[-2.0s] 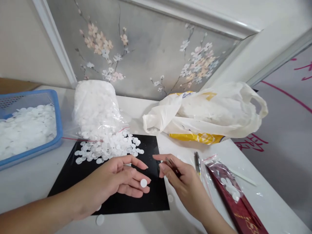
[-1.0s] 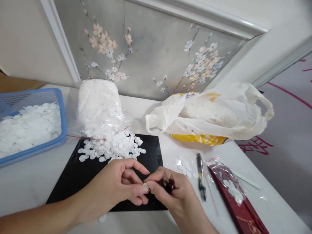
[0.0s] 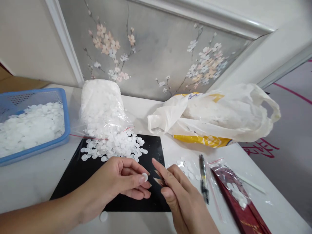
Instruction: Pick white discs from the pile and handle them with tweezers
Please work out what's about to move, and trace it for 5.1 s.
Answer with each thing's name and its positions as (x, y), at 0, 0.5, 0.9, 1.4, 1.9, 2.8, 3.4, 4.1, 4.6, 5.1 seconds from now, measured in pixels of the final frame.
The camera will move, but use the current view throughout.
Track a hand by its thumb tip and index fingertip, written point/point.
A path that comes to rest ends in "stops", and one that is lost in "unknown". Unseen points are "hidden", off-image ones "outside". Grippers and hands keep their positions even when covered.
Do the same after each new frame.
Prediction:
red-handled metal snips: (160, 179) (169, 181) (160, 183) (158, 190) (175, 179) (154, 179) (181, 182) (176, 185) (196, 171) (167, 189)
small white disc: (102, 205) (102, 205) (101, 209) (136, 193) (150, 178) (148, 171) (148, 176) (152, 178) hidden hidden
small white disc: (104, 216) (104, 216) (104, 216) (104, 216) (104, 216) (104, 216) (104, 216) (104, 216) (104, 216) (128, 197)
left hand: (150, 175)/(147, 176) (114, 159)/(113, 171) (100, 205)/(99, 209) (132, 196)/(135, 197) (152, 179)/(145, 180) (151, 172)/(149, 175) (153, 176)/(152, 178) (155, 183)/(153, 185) (115, 206)/(119, 209) (126, 200)/(127, 209)
right hand: (165, 185)/(153, 161) (156, 176)/(154, 178) (148, 180)/(146, 183) (136, 195)/(141, 196) (156, 177)/(156, 186) (161, 185)/(152, 164) (161, 178)/(164, 183) (157, 184)/(156, 179) (187, 170)/(194, 177) (148, 187)/(151, 188)

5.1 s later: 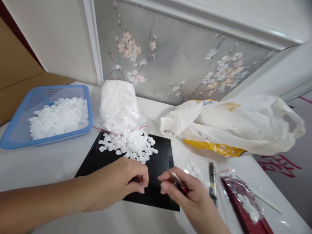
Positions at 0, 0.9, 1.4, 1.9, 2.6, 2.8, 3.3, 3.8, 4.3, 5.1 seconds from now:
red-handled metal snips: (179, 183) (183, 174) (189, 177) (187, 167) (172, 169) (172, 169) (172, 169) (172, 170) (198, 176) (180, 178)
small white disc: (142, 185) (166, 174) (170, 178) (168, 168) (166, 164) (167, 165) (167, 165) (167, 166) hidden hidden
small white disc: hidden hidden hidden hidden hidden hidden hidden hidden (111, 179) (144, 175)
left hand: (141, 187)/(142, 194) (166, 179)/(170, 156) (168, 173)/(166, 179) (174, 168)/(167, 171) (173, 165)/(172, 171) (175, 166)/(172, 171) (175, 166)/(172, 171) (175, 167)/(171, 173) (130, 133)/(118, 153) (144, 176)/(145, 176)
right hand: (162, 178)/(163, 181) (167, 173)/(172, 176) (173, 175)/(176, 179) (181, 169)/(173, 162) (178, 175)/(170, 158) (178, 176)/(170, 159) (178, 177)/(170, 160) (179, 177)/(170, 161) (184, 171)/(186, 166) (164, 174)/(161, 175)

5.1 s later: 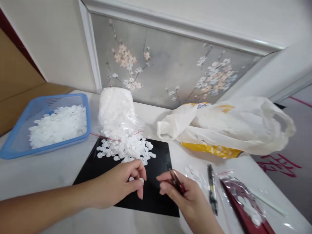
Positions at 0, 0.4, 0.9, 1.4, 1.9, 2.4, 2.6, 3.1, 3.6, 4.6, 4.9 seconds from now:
red-handled metal snips: (177, 183) (184, 169) (180, 169) (177, 163) (170, 168) (169, 170) (169, 171) (168, 172) (168, 173) (184, 168) (180, 162)
small white disc: (141, 180) (168, 172) (167, 173) (164, 162) (163, 160) (164, 164) (164, 166) (164, 168) (164, 170) hidden hidden
left hand: (141, 181)/(143, 181) (162, 175)/(169, 168) (170, 173)/(166, 175) (168, 161)/(165, 163) (167, 161)/(166, 166) (167, 165)/(167, 170) (165, 167)/(167, 176) (164, 170)/(164, 178) (164, 170)/(163, 177) (112, 144)/(116, 137) (129, 166)/(137, 150)
right hand: (161, 179)/(159, 180) (166, 169)/(170, 177) (170, 164)/(171, 179) (179, 167)/(173, 151) (177, 176)/(169, 159) (176, 178)/(167, 160) (176, 179)/(167, 162) (175, 181)/(166, 164) (177, 180)/(166, 164) (177, 162)/(174, 163) (174, 157)/(171, 160)

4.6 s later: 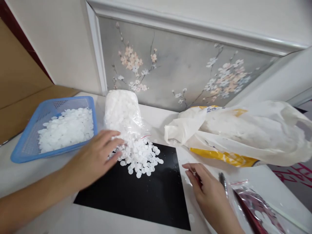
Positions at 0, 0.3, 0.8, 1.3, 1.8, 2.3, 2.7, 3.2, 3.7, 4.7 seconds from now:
red-handled metal snips: (196, 176) (191, 171) (188, 174) (198, 172) (266, 196) (267, 199) (220, 180) (187, 167) (186, 178) (186, 178)
pile of loose white discs: (138, 156) (138, 155) (131, 156) (132, 158) (129, 162) (129, 162) (129, 162) (129, 162) (132, 163) (133, 160)
left hand: (120, 149)/(123, 141) (136, 172)/(144, 155) (129, 179)/(134, 173) (136, 179)/(147, 165) outside/(177, 184) outside/(194, 187) outside/(177, 192) outside (124, 197)/(131, 164) (135, 187)/(139, 195)
right hand: (188, 169)/(184, 169) (184, 164)/(180, 167) (181, 168)/(180, 168) (184, 164)/(183, 160) (239, 170)/(235, 165) (234, 173)/(229, 172) (228, 160)/(220, 154) (183, 162)/(179, 149) (139, 201)/(132, 184) (158, 195)/(156, 205)

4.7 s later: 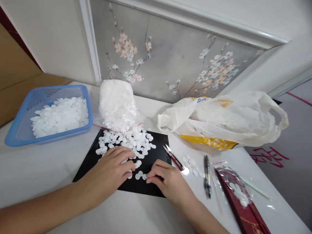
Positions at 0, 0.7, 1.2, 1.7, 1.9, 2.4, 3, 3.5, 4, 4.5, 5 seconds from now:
red-handled metal snips: (174, 158) (174, 158) (177, 155) (195, 152) (210, 157) (183, 152) (182, 154) (182, 155) (181, 155) (194, 153) (205, 152)
small white disc: hidden hidden hidden hidden (180, 151) (173, 149) (174, 152) (174, 153) (174, 154) (174, 155) hidden
small white disc: (145, 177) (150, 172) stops
left hand: (128, 168)/(132, 174) (136, 174)/(133, 180) (145, 175)/(142, 176) (172, 169)/(169, 171) (183, 152)/(182, 148) (175, 147)/(173, 139) (178, 150)/(176, 137) (178, 151)/(178, 137) (177, 152)/(177, 136) (179, 154)/(178, 137) (179, 160)/(180, 136)
right hand: (149, 174)/(147, 181) (162, 162)/(156, 163) (171, 158)/(168, 157) (188, 153)/(179, 147) (197, 151)/(186, 136) (185, 159)/(176, 144) (185, 162)/(177, 147) (185, 162)/(177, 148) (186, 162)/(177, 148) (189, 157)/(180, 143) (192, 148)/(186, 149)

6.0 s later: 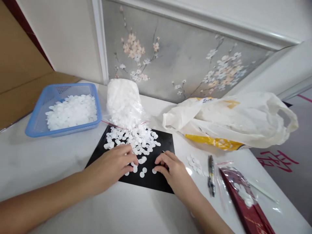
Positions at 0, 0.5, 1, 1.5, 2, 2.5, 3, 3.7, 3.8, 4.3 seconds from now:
left hand: (132, 164)/(136, 168) (134, 161)/(132, 169) (129, 150)/(131, 155) (123, 173)/(127, 174) (128, 163)/(125, 165) (120, 165)/(122, 168) (129, 167)/(127, 175) (122, 143)/(128, 148) (123, 151)/(125, 156) (123, 163)/(121, 168)
right hand: (158, 164)/(157, 168) (155, 172)/(155, 176) (148, 168)/(142, 171) (148, 172)/(147, 172) (146, 172)/(144, 173) (141, 177)/(140, 178) (144, 174)/(142, 174) (137, 167)/(135, 167) (136, 169)/(131, 170) (140, 165)/(143, 174)

